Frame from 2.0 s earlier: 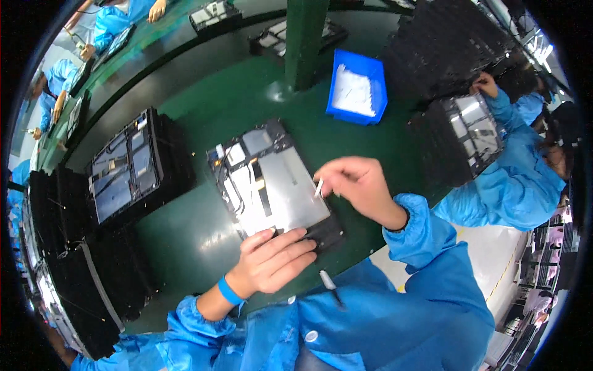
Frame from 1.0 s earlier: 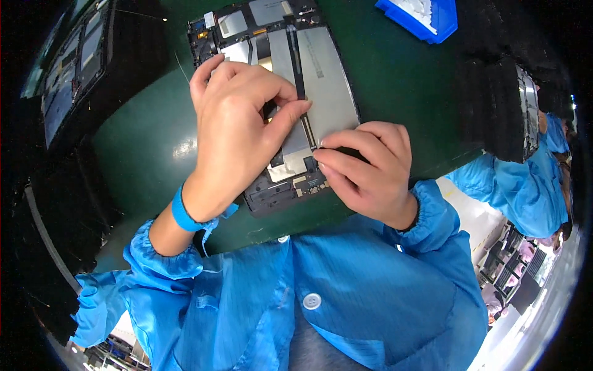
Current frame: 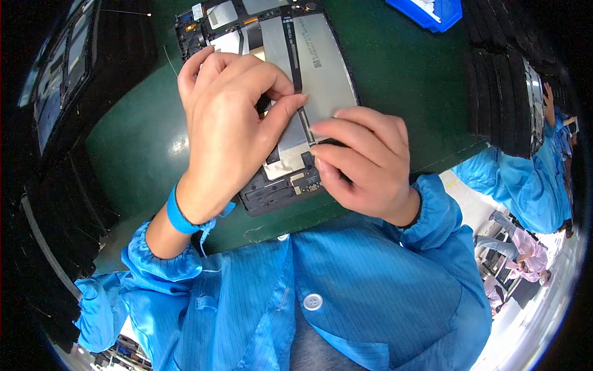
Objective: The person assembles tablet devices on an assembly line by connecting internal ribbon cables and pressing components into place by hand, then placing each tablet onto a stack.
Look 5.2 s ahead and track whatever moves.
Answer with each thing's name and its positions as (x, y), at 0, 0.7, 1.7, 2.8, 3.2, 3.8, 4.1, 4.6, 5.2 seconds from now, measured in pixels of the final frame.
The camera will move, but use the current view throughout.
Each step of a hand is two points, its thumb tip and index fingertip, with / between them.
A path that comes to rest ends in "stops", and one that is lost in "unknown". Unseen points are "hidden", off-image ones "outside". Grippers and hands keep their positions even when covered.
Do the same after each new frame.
opened tablet with ribbon cables: (273, 100) (280, 83) (267, 105) (56, 72) stops
opened tablet with ribbon cables: outside outside outside outside outside hidden outside (286, 100) (272, 102)
left hand: (292, 100)/(279, 98) (223, 125)/(182, 87) (106, 107)/(177, 39) (236, 102)/(253, 87) (234, 105)/(250, 90) (213, 98)/(229, 85) (185, 108)/(176, 59) (265, 190)/(210, 142) (272, 197)/(274, 207)
right hand: (327, 160)/(323, 152) (339, 89)/(347, 36) outside unknown

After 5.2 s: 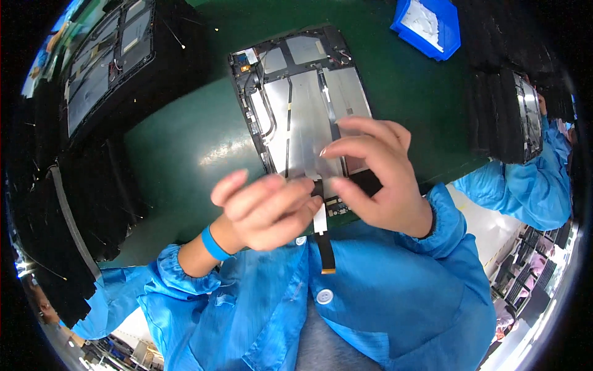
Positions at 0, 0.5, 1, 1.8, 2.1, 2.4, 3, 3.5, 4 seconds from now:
opened tablet with ribbon cables: (304, 121) (303, 121) (308, 123) (308, 122) (309, 122) (308, 119) (308, 112) (319, 123) (311, 129)
left hand: (306, 195)/(308, 203) (309, 227)/(316, 226) (305, 143)/(300, 138) (298, 131)/(292, 105) (312, 149)/(304, 142) (338, 177)/(338, 166) (338, 202)/(344, 203) (334, 148)/(328, 147) (329, 135)/(318, 134)
right hand: (344, 178)/(337, 155) (355, 134)/(360, 129) (405, 90)/(403, 68) (345, 152)/(328, 128) (347, 168)/(356, 160) (349, 173)/(353, 163) (355, 183)/(355, 170) (440, 27)/(443, 18) (356, 190)/(353, 182)

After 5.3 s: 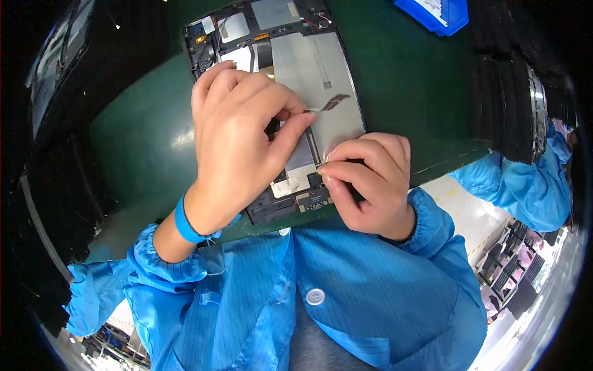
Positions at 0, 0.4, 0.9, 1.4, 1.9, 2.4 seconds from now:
opened tablet with ribbon cables: (278, 107) (278, 106) (274, 103) (291, 75) (295, 123) (253, 56)
left hand: (297, 117)/(289, 115) (300, 118)/(292, 115) (243, 112)/(197, 62) (248, 137)/(203, 67) (229, 123)/(241, 48) (200, 100)/(236, 79)
right hand: (332, 176)/(331, 171) (331, 182)/(328, 175) (337, 141)/(335, 91) (386, 97)/(391, 45) (432, 27)/outside unknown

